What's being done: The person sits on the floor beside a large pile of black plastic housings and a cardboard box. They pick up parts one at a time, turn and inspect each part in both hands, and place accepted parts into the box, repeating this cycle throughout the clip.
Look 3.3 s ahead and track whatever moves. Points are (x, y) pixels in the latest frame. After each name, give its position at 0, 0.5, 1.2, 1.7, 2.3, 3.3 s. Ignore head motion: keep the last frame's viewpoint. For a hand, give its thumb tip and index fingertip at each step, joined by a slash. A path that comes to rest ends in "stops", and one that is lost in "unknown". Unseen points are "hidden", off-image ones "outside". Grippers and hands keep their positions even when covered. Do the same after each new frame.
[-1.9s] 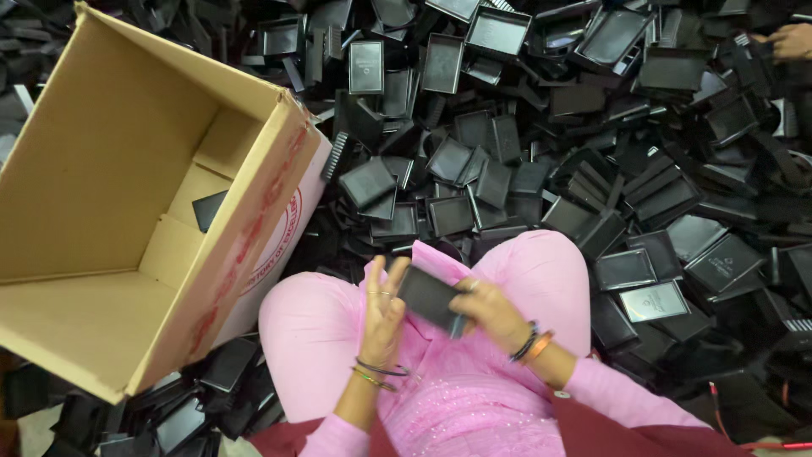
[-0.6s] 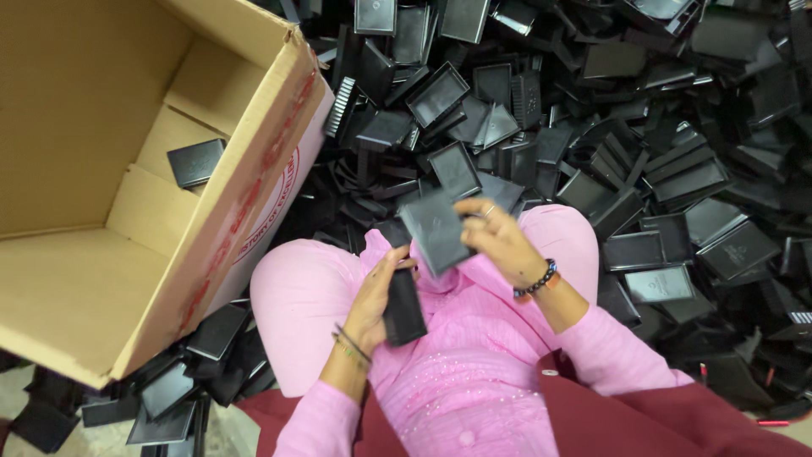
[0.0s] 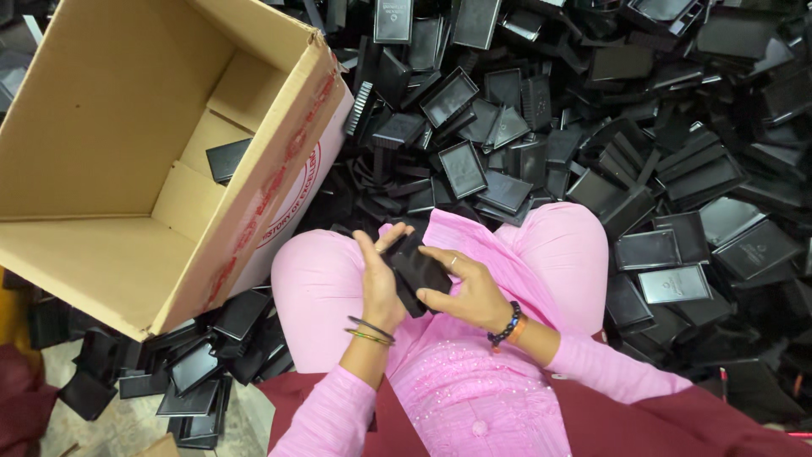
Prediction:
black plastic housing half: (406, 282) (403, 276) (290, 245) (198, 220) stops
black plastic housing cover: (422, 272) (407, 271) (289, 242) (198, 220) stops
black plastic housing half: hidden hidden (406, 236) (378, 261) (399, 260) (156, 212)
black plastic housing cover: hidden hidden hidden (454, 212) (402, 256) (156, 212)
left hand: (356, 235)/(401, 227) (397, 257)/(393, 232) (391, 241)/(377, 227) (331, 233)/(365, 213) (397, 243)/(389, 221) (359, 243)/(356, 231)
right hand: (425, 294)/(423, 248) (434, 287)/(420, 271) (420, 272)/(421, 269) (458, 235)/(464, 217) (418, 274)/(419, 240) (399, 158)/(392, 129)

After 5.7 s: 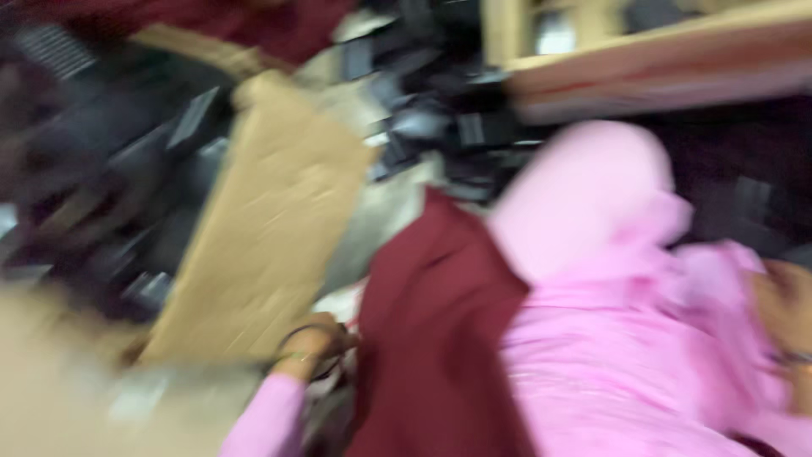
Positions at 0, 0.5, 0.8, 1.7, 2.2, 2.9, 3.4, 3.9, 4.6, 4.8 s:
black plastic housing half: hidden (537, 171) (572, 244) (596, 232) (641, 237) (614, 245) (600, 98) (591, 53) outside outside
black plastic housing cover: hidden outside outside (655, 247) (692, 234) (631, 249) (619, 93) (602, 47) outside outside
black plastic housing half: hidden hidden hidden hidden hidden hidden hidden (588, 215) (606, 225) (608, 225)
black plastic housing cover: hidden hidden hidden hidden hidden outside outside outside (667, 225) (658, 225)
left hand: (358, 341)/(328, 331) (614, 132)/(613, 153) (647, 218)/(635, 236) (661, 163)/(673, 199) (691, 189)/(712, 183) (631, 175)/(664, 202) (660, 55)/(615, 46) (644, 197)/(622, 172) (653, 155)/(685, 178) (662, 163)/(681, 175)
right hand: (748, 284)/(761, 280) (746, 295)/(759, 293) (801, 192)/outside (658, 249)/(694, 226) (664, 245)/(738, 226) (619, 267)/(671, 235) (681, 223)/(694, 209) (615, 247)/(631, 232) (647, 247)/(674, 220) (640, 245)/(676, 216)

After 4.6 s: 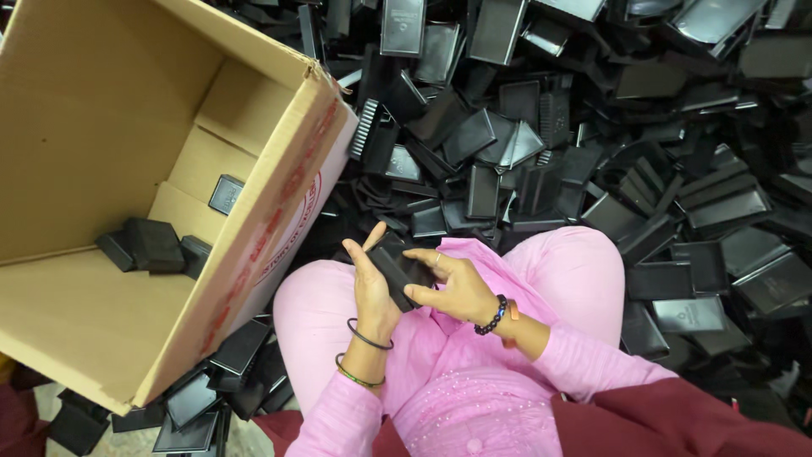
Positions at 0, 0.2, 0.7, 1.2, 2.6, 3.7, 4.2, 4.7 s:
black plastic housing half: (395, 273) (394, 274) (346, 269) (186, 205) (186, 205) hidden hidden hidden
black plastic housing cover: (403, 267) (401, 270) (346, 265) (186, 205) (186, 205) hidden hidden hidden
black plastic housing half: hidden hidden hidden (400, 235) (400, 271) (168, 207) stops
black plastic housing half: hidden hidden hidden hidden (397, 166) (401, 193) (380, 287) (407, 302)
black plastic housing cover: hidden hidden hidden hidden (474, 214) (474, 214) (467, 209) (425, 254)
left hand: (345, 245)/(382, 222) (352, 249)/(376, 228) (362, 261)/(349, 231) (348, 262)/(381, 277) (389, 250)/(386, 232) (358, 249)/(387, 251) (367, 268)/(359, 248) (405, 246)/(410, 242)
right hand: (410, 293)/(405, 255) (405, 300)/(400, 258) (390, 271)/(380, 251) (416, 259)/(415, 248) (408, 304)/(408, 262) (415, 221)/(416, 220) (448, 231)/(450, 219) (424, 270)/(432, 224)

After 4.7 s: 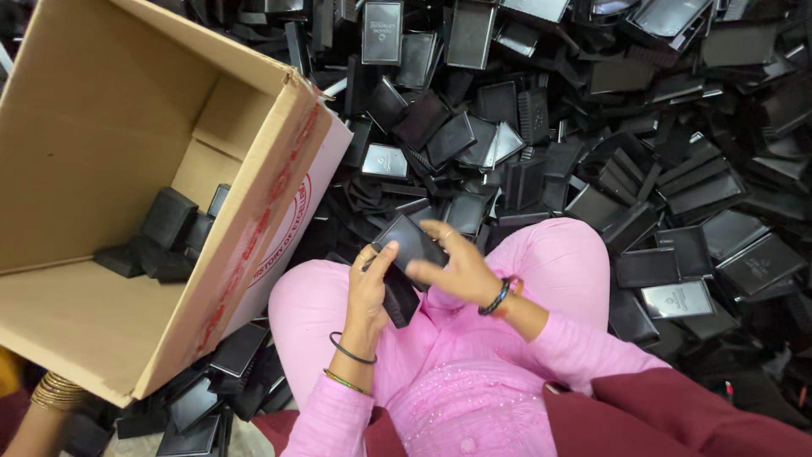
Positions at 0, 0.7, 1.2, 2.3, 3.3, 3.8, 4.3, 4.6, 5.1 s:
black plastic housing half: (397, 296) (389, 278) (53, 212) hidden hidden hidden hidden hidden hidden
black plastic housing cover: (411, 248) (390, 273) (54, 210) hidden hidden hidden hidden hidden hidden
black plastic housing half: (449, 140) (449, 140) (450, 140) (400, 304) (393, 282) (148, 214) (177, 241) stops
black plastic housing cover: hidden hidden hidden (427, 271) (393, 279) (147, 212) (178, 241) stops
black plastic housing half: hidden hidden hidden hidden (468, 212) (468, 210) (380, 279) (408, 309) (402, 291)
black plastic housing cover: hidden hidden hidden hidden hidden hidden hidden (478, 205) (419, 270)
left hand: (395, 245)/(401, 241) (387, 257)/(371, 231) (147, 240)/(256, 191) (403, 251)/(400, 259) (327, 248)/(361, 249) (278, 232)/(255, 216) (372, 264)/(369, 236) (401, 264)/(414, 262) (389, 250)/(391, 235)
right hand: (415, 266)/(421, 222) (406, 290)/(400, 252) (457, 132)/(478, 129) (433, 285)/(435, 240) (413, 313)/(417, 275) (468, 227)/(469, 221) (472, 238)/(486, 235) (476, 214)/(493, 187) (422, 304)/(431, 270)

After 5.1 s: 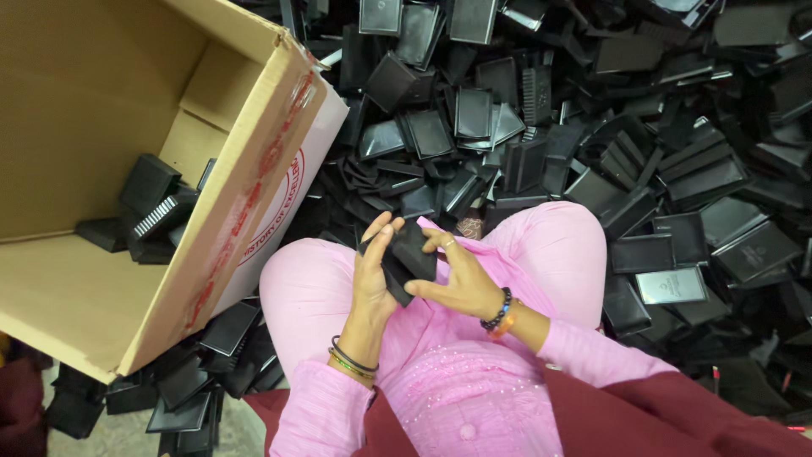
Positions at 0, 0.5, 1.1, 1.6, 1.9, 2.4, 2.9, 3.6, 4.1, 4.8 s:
black plastic housing half: (396, 272) (405, 283) (388, 282) (148, 155) hidden hidden hidden hidden hidden hidden
black plastic housing cover: (414, 251) (412, 275) (390, 279) (143, 152) hidden hidden hidden hidden hidden hidden
black plastic housing half: hidden hidden hidden hidden (434, 224) (375, 253) (364, 257) (394, 262) (402, 257) (320, 234)
black plastic housing cover: hidden hidden (428, 134) (428, 134) (428, 134) (428, 134) (424, 141) (409, 248) (408, 252) (321, 229)
left hand: (384, 231)/(387, 215) (364, 242)/(404, 225) (332, 245)/(376, 244) (163, 204)/(82, 226) (418, 241)/(359, 213) (360, 240)/(353, 220) (356, 212)/(353, 202) (344, 223)/(384, 207) (363, 221)/(388, 205) (319, 231)/(313, 202)
right hand: (416, 285)/(426, 251) (430, 251)/(423, 247) (403, 323)/(398, 269) (466, 214)/(459, 204) (450, 236)/(450, 223) (437, 201)/(438, 194) (430, 169)/(440, 160) (407, 269)/(409, 225) (406, 275)/(408, 231) (415, 254)/(414, 239)

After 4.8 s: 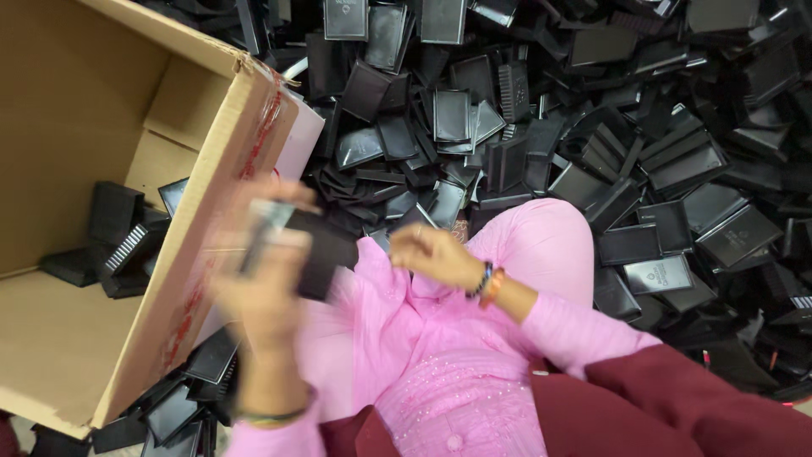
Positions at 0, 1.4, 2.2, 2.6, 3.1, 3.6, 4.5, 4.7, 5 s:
black plastic housing half: (302, 251) (158, 203) (158, 203) (158, 203) hidden hidden hidden hidden hidden
black plastic housing cover: (302, 249) (158, 203) (158, 203) (158, 203) hidden hidden hidden hidden hidden
black plastic housing half: hidden (386, 262) (375, 251) (277, 244) hidden hidden hidden hidden hidden
black plastic housing cover: hidden (400, 173) (377, 247) (277, 240) hidden hidden hidden hidden hidden
black plastic housing half: hidden hidden hidden hidden (385, 248) (386, 295) (354, 261) (204, 254) (122, 218)
black plastic housing cover: hidden hidden hidden hidden hidden (380, 237) (354, 255) (204, 251) (122, 218)
left hand: (298, 253)/(289, 223) (368, 219)/(377, 215) (311, 217)/(359, 209) (225, 248)/(217, 243) (364, 211)/(384, 211) (361, 249)/(374, 248) (354, 236)/(353, 220) (190, 239)/(205, 205) (326, 211)/(319, 194)
right hand: (403, 261)/(400, 245) (401, 193)/(403, 181) (391, 291)/(387, 238) (398, 224)/(392, 207) (413, 238)/(417, 233) (403, 237)/(406, 214) (382, 285)/(379, 241) (390, 194)/(390, 176) (381, 155)/(380, 153)

